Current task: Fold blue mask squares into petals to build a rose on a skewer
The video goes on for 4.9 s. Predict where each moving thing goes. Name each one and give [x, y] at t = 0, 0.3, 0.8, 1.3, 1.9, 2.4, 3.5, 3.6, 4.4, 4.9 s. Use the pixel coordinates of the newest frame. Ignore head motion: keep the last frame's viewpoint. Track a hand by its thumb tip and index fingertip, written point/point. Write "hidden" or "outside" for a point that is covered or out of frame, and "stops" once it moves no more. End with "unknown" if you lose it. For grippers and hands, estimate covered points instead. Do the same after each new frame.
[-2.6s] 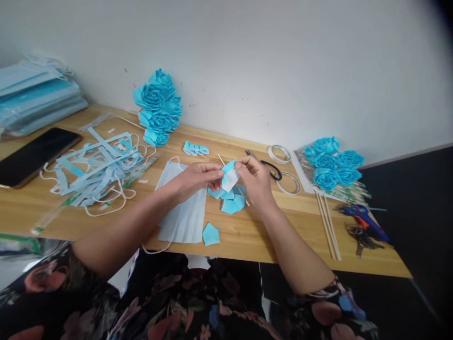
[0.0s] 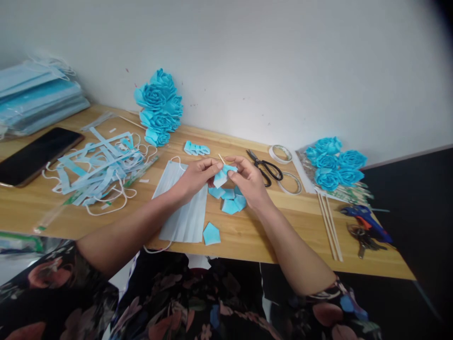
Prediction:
blue and white folded mask-fabric petal: [223, 176] [222, 174] [224, 173] [228, 171] [228, 168] [229, 167] [228, 169] stops
left hand: [227, 165]/[220, 175] [225, 164]/[218, 173] [225, 165]/[219, 175] [218, 159]/[219, 168] [227, 176]/[220, 180] [226, 178]/[220, 181] [218, 158]/[219, 168] [220, 159]/[219, 173] [222, 163]/[215, 173] [222, 166]/[218, 176]

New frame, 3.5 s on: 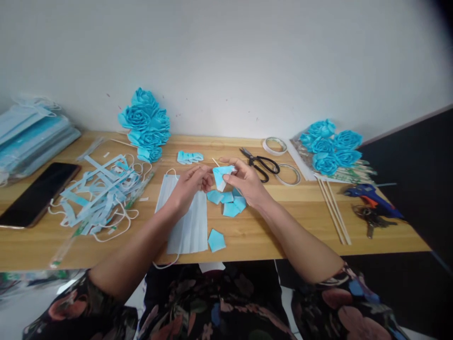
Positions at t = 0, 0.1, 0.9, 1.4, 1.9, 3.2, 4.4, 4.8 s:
left hand: [210, 167]/[213, 176] [211, 168]/[213, 181] [214, 171]/[210, 182] [214, 174]/[213, 184] [216, 177]/[214, 185] [221, 181]/[214, 184] [221, 181]/[213, 186] [216, 179]/[211, 185]
right hand: [222, 176]/[220, 161] [222, 177]/[220, 161] [219, 180]/[214, 166] [220, 179]/[216, 165] [220, 179]/[216, 166] [218, 182]/[212, 170] [222, 171]/[222, 177] [227, 169]/[220, 169]

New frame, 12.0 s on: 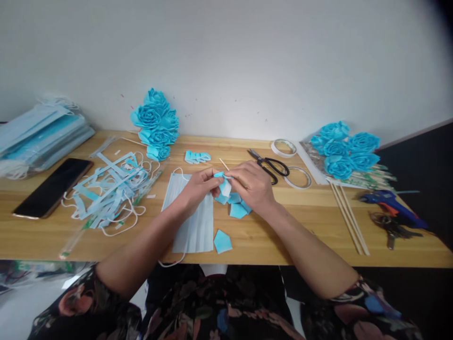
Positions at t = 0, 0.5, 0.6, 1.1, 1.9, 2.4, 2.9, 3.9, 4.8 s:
blue and white folded mask-fabric petal: [224, 183] [222, 181] [222, 181] [221, 180] [217, 173] [219, 171] [218, 169] [222, 172] [224, 172]
left hand: [226, 180]/[220, 185] [224, 177]/[218, 183] [224, 176]/[218, 183] [224, 173]/[219, 181] [217, 168]/[214, 174] [221, 170]/[216, 176] [220, 170]/[216, 175] [223, 172]/[220, 178] [226, 175]/[220, 182]
right hand: [231, 176]/[223, 177] [232, 176]/[219, 176] [232, 176]/[219, 175] [233, 175]/[219, 175] [230, 178]/[218, 167] [226, 179]/[219, 181] [226, 177]/[224, 178] [228, 175]/[225, 168] [228, 176]/[225, 167]

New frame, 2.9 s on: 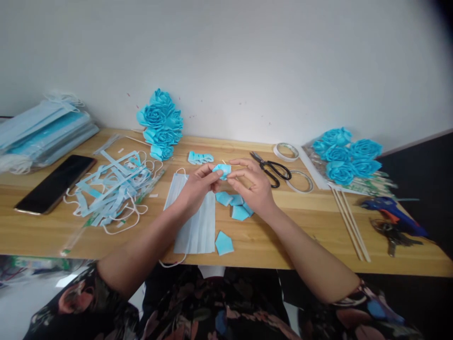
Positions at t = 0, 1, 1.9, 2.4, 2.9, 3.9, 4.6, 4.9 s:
left hand: [224, 171]/[219, 176] [227, 174]/[223, 179] [230, 176]/[223, 184] [231, 177]/[223, 185] [225, 173]/[219, 183] [229, 176]/[222, 184] stops
right hand: [230, 179]/[228, 179] [231, 177]/[229, 169] [231, 178]/[228, 169] [230, 178]/[227, 168] [235, 172]/[234, 175] stops

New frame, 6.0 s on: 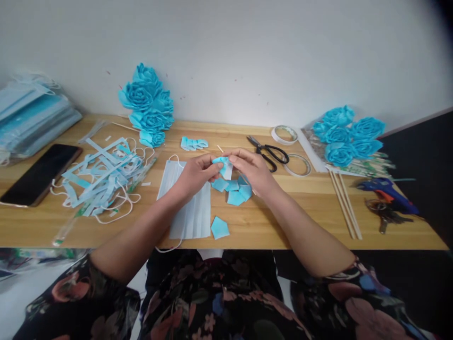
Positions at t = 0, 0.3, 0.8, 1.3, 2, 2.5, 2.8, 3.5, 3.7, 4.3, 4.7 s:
left hand: [226, 165]/[219, 171] [226, 168]/[219, 175] [226, 170]/[217, 179] [229, 171]/[221, 177] [229, 166]/[222, 171] [223, 161]/[217, 167] [222, 158]/[215, 167] [221, 156]/[218, 170] [224, 157]/[219, 167] [222, 159]/[215, 169] [227, 163]/[221, 168]
right hand: [229, 157]/[223, 158] [226, 162]/[224, 163] [226, 167]/[227, 168] [230, 162]/[232, 165] [228, 163]/[230, 167] [229, 158]/[226, 164] [229, 157]/[228, 166] [225, 167]/[230, 170] [225, 168]/[230, 171] [223, 166]/[227, 171] [227, 167]/[229, 168]

